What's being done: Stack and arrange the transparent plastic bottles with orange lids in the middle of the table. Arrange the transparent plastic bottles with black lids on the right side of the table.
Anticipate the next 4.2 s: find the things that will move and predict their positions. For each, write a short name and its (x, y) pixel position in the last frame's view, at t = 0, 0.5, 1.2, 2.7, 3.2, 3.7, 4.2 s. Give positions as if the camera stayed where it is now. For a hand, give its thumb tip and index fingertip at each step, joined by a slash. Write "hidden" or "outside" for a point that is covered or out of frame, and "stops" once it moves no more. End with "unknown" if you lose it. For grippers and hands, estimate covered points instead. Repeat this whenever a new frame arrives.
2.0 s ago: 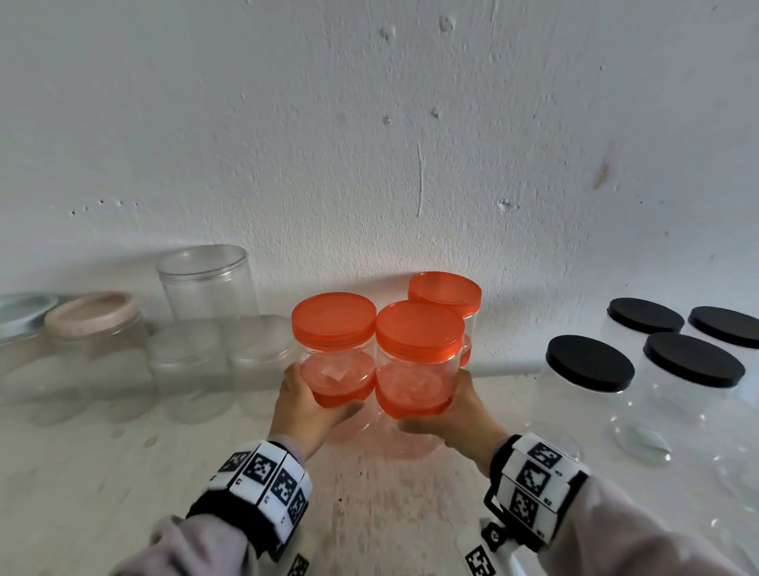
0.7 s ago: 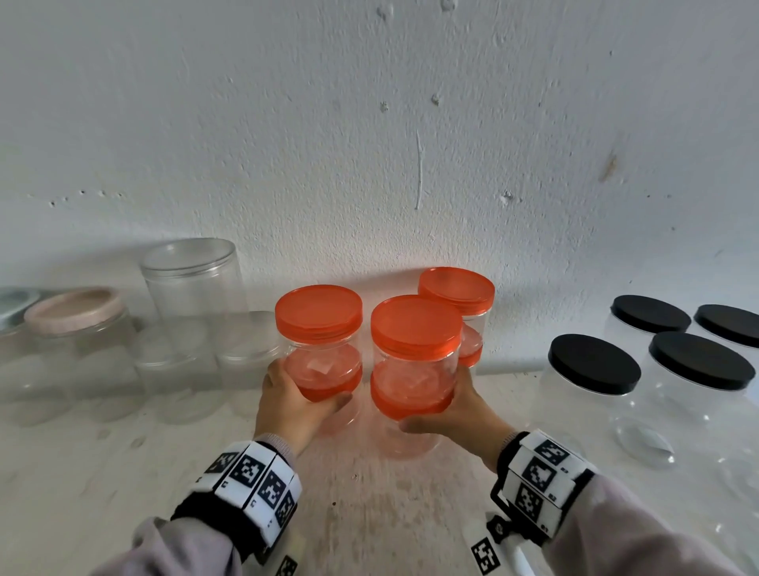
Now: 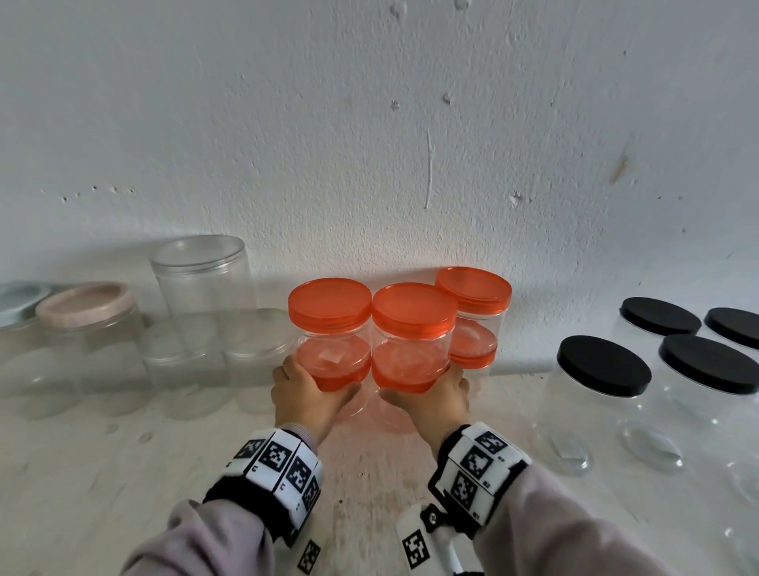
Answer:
stack of two orange-lidded clear jars: (410, 355) (413, 335) (416, 328) stops
clear jar with black lid: (585, 407) (585, 407) (585, 407) (566, 346) (534, 337) (551, 326) (540, 328)
clear jar with black lid: hidden hidden hidden outside outside (665, 413) (574, 374)
left hand: (361, 383)/(296, 355) (360, 364)/(306, 347) (352, 370)/(304, 347) (619, 333)/(570, 275) (582, 315)/(543, 283) (603, 302)/(587, 283) (582, 301)/(570, 312)
right hand: (382, 387)/(447, 361) (392, 365)/(446, 350) (409, 371)/(447, 339) outside outside (637, 409)/(627, 320) (561, 343)/(571, 299)

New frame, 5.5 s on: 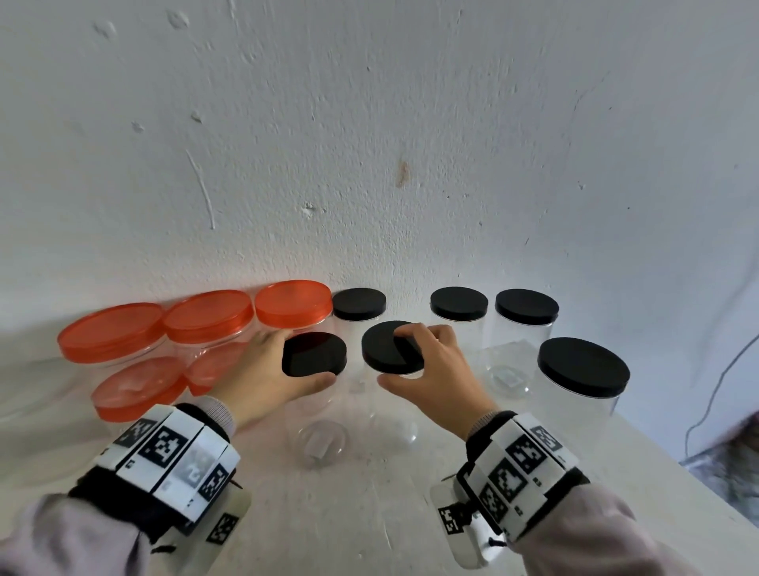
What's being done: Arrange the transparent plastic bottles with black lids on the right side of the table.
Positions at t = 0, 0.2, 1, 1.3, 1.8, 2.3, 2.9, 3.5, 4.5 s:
clear jar with black lid: (394, 386) (383, 398) stops
clear jar with black lid: (453, 336) (453, 336) (442, 333) (416, 324) stops
clear jar with black lid: (517, 342) (517, 342) (517, 342) (517, 342) (517, 342) (517, 342) (517, 342) (515, 339) (451, 310)
clear jar with black lid: (566, 409) (566, 409) (566, 409) (566, 409) (566, 409) (566, 409) (453, 362) (438, 360) (438, 360)
right hand: (377, 377)/(391, 333) (368, 383)/(380, 341) (425, 314)/(447, 295) (403, 310)/(420, 290) (406, 308)/(418, 281) (525, 357)/(536, 314) (445, 346)/(452, 310) (501, 311)/(519, 289) (449, 299)/(454, 279)

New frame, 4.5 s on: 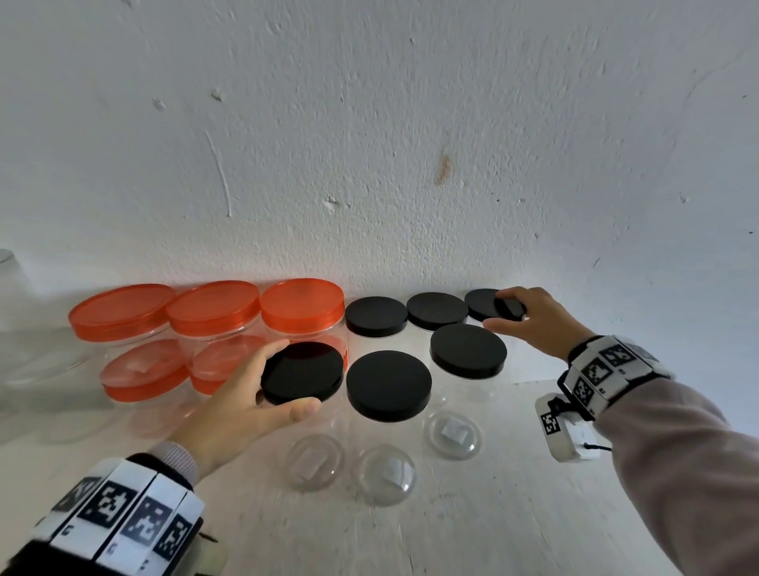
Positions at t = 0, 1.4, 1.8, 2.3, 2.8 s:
clear jar with black lid: (308, 417) (389, 404) stops
clear jar with black lid: (460, 392) (531, 387) (514, 386) stops
left hand: (317, 405)/(298, 336) (417, 377)/(360, 322) stops
right hand: (483, 322)/(495, 298) (524, 369)/(534, 336) (504, 362)/(516, 321) stops

